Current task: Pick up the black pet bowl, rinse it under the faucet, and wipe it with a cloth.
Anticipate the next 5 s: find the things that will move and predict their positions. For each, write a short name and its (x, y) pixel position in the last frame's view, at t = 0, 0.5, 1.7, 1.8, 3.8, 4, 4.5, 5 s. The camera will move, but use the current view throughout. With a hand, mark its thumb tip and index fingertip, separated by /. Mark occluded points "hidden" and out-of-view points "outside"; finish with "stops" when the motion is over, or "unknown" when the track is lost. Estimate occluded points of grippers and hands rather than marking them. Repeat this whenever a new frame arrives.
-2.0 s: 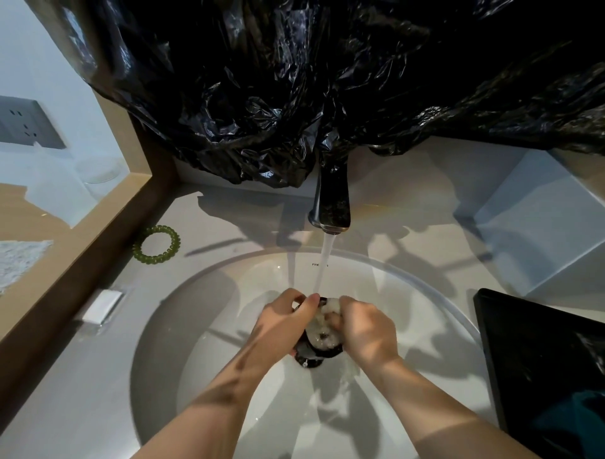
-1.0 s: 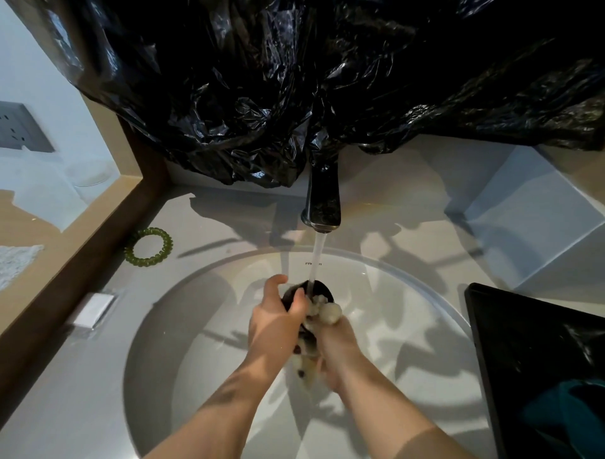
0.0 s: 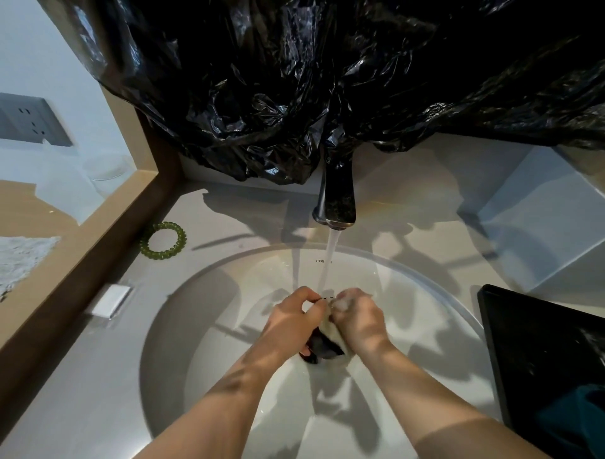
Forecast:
small black bowl: (322, 335) (323, 296) (316, 315) (318, 316) hidden (326, 298) stops
white polka-dot cloth: (333, 324) (316, 333) (336, 305) (324, 283) (315, 285) (344, 295) (321, 293) (337, 295)
left hand: (324, 298)/(326, 304) (304, 282)/(308, 288) (315, 282)/(324, 297) (320, 286)/(328, 302) (316, 264)/(334, 276) (318, 255)/(340, 271) unknown
right hand: (330, 304)/(336, 293) (316, 305)/(314, 303) (333, 280)/(329, 288) (330, 280)/(317, 282) (319, 285)/(304, 271) (333, 261)/(317, 268) (318, 279)/(301, 267) (335, 266)/(333, 255)

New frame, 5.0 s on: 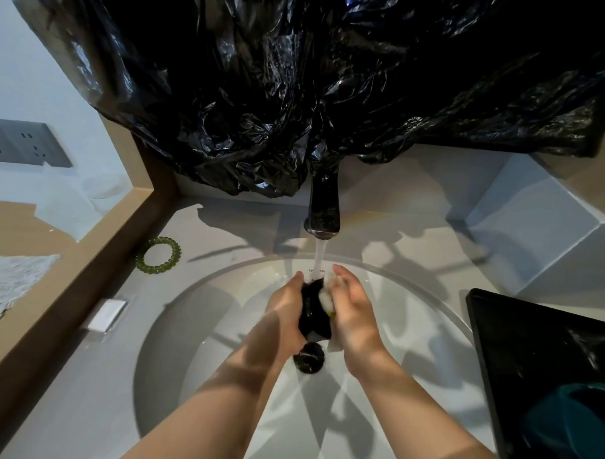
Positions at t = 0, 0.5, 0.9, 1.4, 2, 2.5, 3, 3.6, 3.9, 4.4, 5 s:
small black bowl: (314, 309) (321, 311) (302, 309) (299, 325) (310, 304) (322, 296) (295, 290) (288, 256) (284, 266) (283, 357) (288, 355)
white polka-dot cloth: (327, 303) (335, 293) (337, 301) (314, 323) (324, 318) (327, 325) (349, 302) (357, 212) (353, 234) (360, 395) (350, 378)
left hand: (302, 274)/(320, 288) (314, 263)/(297, 275) (303, 274)/(320, 290) (307, 286)/(319, 305) (310, 265)/(321, 279) (326, 266)/(328, 272) (312, 276)/(303, 268) (311, 250)/(305, 243) (306, 242)/(305, 244) (295, 324)/(290, 318) (308, 343)/(295, 324)
right hand: (324, 274)/(322, 264) (345, 265)/(330, 274) (352, 258)/(345, 274) (317, 322)/(296, 315) (313, 288)/(299, 294) (325, 283)/(298, 289) (330, 297)/(348, 286) (345, 211)/(363, 134) (345, 231)/(360, 169) (337, 358)/(354, 370) (336, 368)/(339, 348)

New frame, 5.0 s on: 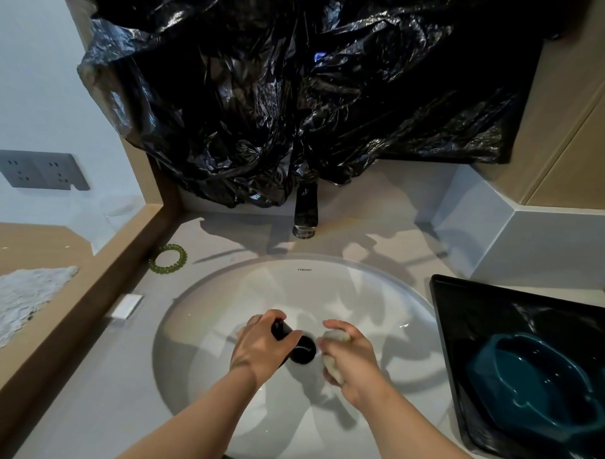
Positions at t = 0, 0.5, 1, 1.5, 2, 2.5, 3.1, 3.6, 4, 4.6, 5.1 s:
small black bowl: (281, 337) (284, 334) (274, 330) (285, 322) (424, 259) (491, 302) (517, 316) stops
white polka-dot cloth: (334, 352) (345, 356) (329, 348) (344, 340) (480, 269) outside (506, 282) (334, 303) (330, 304) (325, 306) (321, 307)
left hand: (298, 325)/(287, 312) (296, 326)/(289, 317) (287, 324)/(280, 318) (291, 287)/(288, 300) (414, 228)/(429, 241) (475, 268)/(464, 274) (500, 301)/(482, 241) (331, 333)/(331, 318) (337, 363)/(340, 349) (311, 329)/(324, 330) (328, 341)/(323, 327)
right hand: (322, 345)/(324, 327) (338, 347)/(354, 347) (321, 356)/(331, 329) (335, 342)/(335, 319) (453, 249)/(468, 243) (584, 276)/(599, 273) (500, 248)/(504, 244) (344, 317)/(325, 295) (335, 350)/(340, 313) (349, 355)/(352, 349) (357, 319)/(326, 279)

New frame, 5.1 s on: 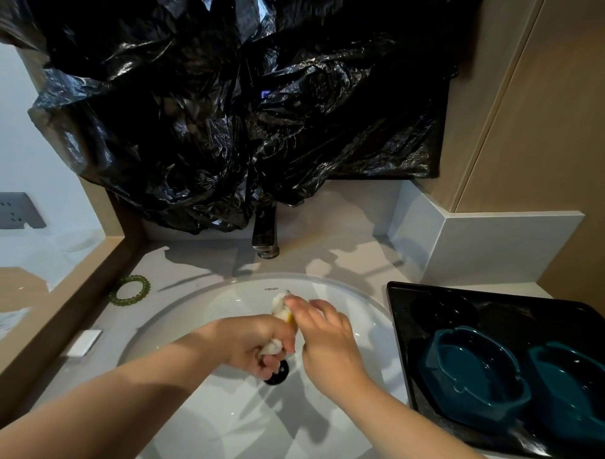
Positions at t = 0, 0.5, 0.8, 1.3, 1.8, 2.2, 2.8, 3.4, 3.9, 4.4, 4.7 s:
white polka-dot cloth: (281, 322) (294, 326) (301, 329) (313, 333) (307, 287) (304, 289) (322, 301) (313, 274) (326, 310) (299, 286) (301, 294)
left hand: (290, 355)/(284, 341) (308, 370)/(301, 362) (305, 333)/(307, 328) (300, 335)/(304, 316) (310, 281)/(307, 279) (296, 270)/(308, 274) (296, 289)/(301, 290) (305, 251)/(297, 266) (326, 297)/(335, 295) (252, 250)/(234, 234) (248, 244)/(262, 231)
right hand: (316, 330)/(284, 295) (315, 346)/(311, 325) (326, 351)/(320, 356) (299, 346)/(304, 333) (315, 297)/(319, 269) (324, 277)/(317, 279) (354, 246)/(344, 252) (353, 246)/(342, 244) (333, 242)/(326, 253) (364, 272)/(354, 257) (361, 263)/(351, 269)

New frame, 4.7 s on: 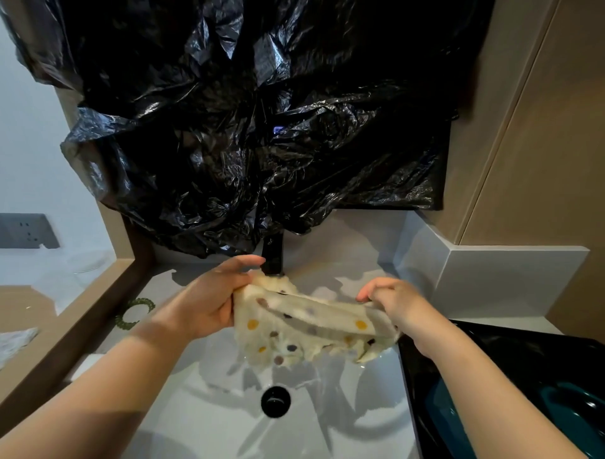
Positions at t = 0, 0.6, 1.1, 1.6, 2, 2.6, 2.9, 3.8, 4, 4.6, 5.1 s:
small black bowl: (467, 341) (467, 341) (467, 341) (467, 341) (467, 341) (484, 305) (390, 307) (298, 383) (282, 384) (294, 388) (284, 432)
white polka-dot cloth: (307, 324) (360, 319) (349, 340) (392, 309) (528, 323) (480, 315) (391, 327) (327, 393) (304, 391) (312, 421) (299, 384)
left hand: (256, 272)/(270, 259) (311, 290)/(299, 296) (345, 275)/(359, 306) (371, 274)/(369, 279) (433, 322)/(428, 331) (424, 305)/(419, 297) (348, 299)/(344, 291) (298, 385)/(284, 379) (292, 374)/(276, 380) (291, 378)/(288, 371) (297, 389)/(286, 403)
right hand: (367, 294)/(357, 300) (387, 304)/(393, 311) (323, 307)/(324, 310) (396, 287)/(386, 285) (528, 313)/(537, 316) (473, 301)/(483, 307) (387, 296)/(390, 297) (339, 345)/(318, 360) (305, 384)/(306, 364) (313, 401)/(302, 409) (309, 412)/(297, 385)

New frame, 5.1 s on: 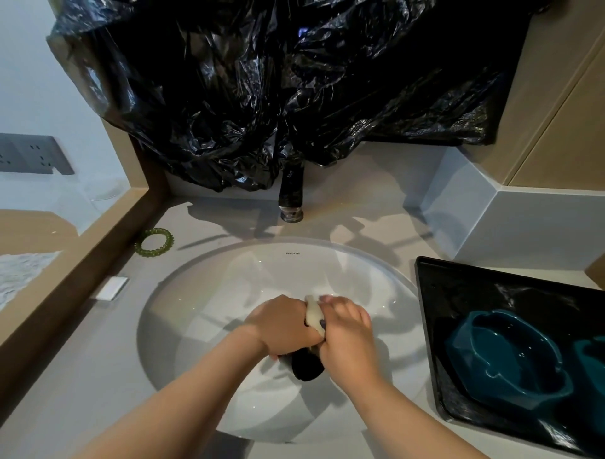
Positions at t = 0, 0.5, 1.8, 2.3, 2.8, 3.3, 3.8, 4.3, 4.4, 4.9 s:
small black bowl: (303, 360) (301, 351) (321, 354) (324, 335) (328, 326) (315, 348) (316, 345) (316, 350) (309, 350) (313, 331)
white polka-dot cloth: (315, 318) (307, 341) (324, 329) (328, 356) (327, 359) (318, 326) (318, 321) (317, 330) (308, 325) (321, 352)
left hand: (313, 322)/(302, 334) (302, 346)/(301, 348) (316, 325)/(311, 324) (316, 317)/(311, 317) (322, 322)/(310, 312) (300, 321)/(298, 326) (303, 319)/(299, 317) (318, 348)/(312, 339) (306, 337)/(301, 340) (300, 318)/(299, 322)
right hand: (324, 343)/(313, 319) (311, 345)/(306, 328) (328, 332)/(318, 326) (339, 332)/(326, 331) (339, 326)/(326, 326) (326, 328)/(321, 329) (320, 324)/(311, 310) (326, 337)/(319, 330) (316, 335)/(309, 324) (328, 325)/(324, 324)

